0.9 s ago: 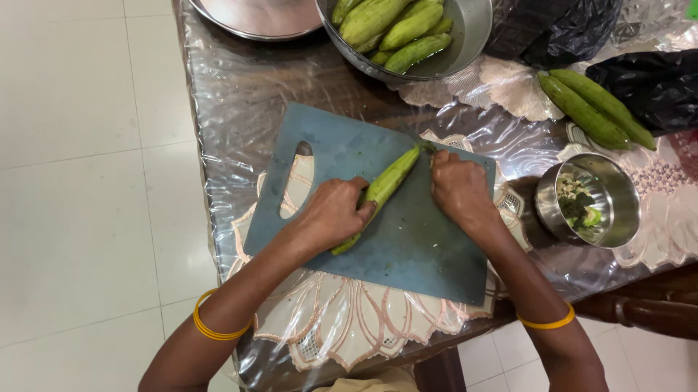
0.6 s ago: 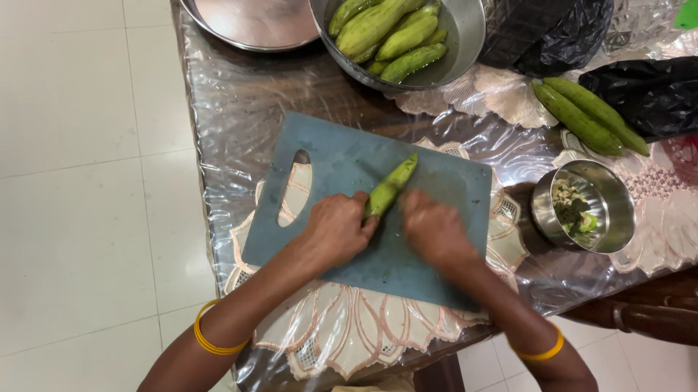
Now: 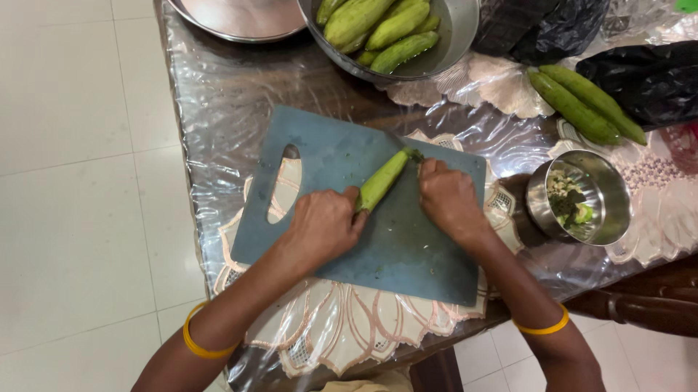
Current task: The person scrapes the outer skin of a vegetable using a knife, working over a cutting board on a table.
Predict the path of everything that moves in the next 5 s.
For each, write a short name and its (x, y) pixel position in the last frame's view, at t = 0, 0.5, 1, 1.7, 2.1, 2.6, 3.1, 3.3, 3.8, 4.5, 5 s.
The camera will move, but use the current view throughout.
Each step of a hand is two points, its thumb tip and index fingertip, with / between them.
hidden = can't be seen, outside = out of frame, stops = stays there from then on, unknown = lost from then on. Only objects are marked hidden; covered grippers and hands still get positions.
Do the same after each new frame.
small kitchen knife: (416, 158) (402, 165) (416, 153) (379, 181) (407, 152) (395, 159) (400, 161) (415, 147) (412, 148) (393, 173) (393, 172)
left hand: (365, 214)/(348, 207) (338, 215)/(345, 176) (356, 216)/(345, 188) (357, 210)/(342, 196) (364, 222)/(345, 193) (346, 210)/(340, 200) (340, 216)/(347, 186) (339, 213)/(349, 188) (337, 220)/(344, 184) (353, 217)/(339, 190) (356, 221)/(346, 187)
right hand: (426, 176)/(431, 176) (408, 173)/(418, 177) (420, 167)/(431, 170) (394, 198)/(404, 196) (415, 167)/(422, 165) (414, 178)/(416, 176) (414, 180)/(417, 175) (426, 162)/(429, 160) (425, 165)/(427, 160) (402, 188)/(406, 188) (402, 189)/(413, 192)

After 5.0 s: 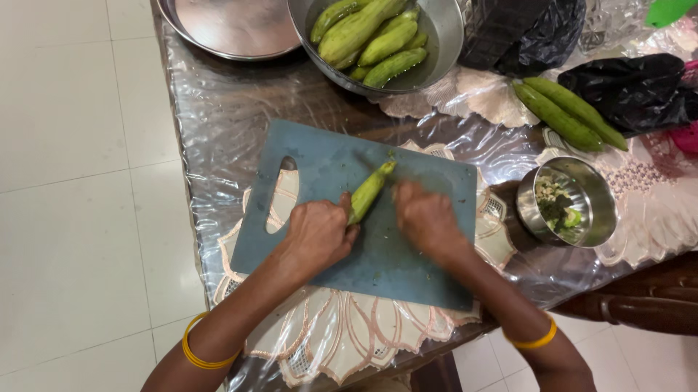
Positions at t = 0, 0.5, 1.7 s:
small kitchen knife: (388, 180) (372, 183) (401, 165)
right hand: (398, 196)/(408, 198) (395, 207)/(394, 200) (417, 183)/(419, 178)

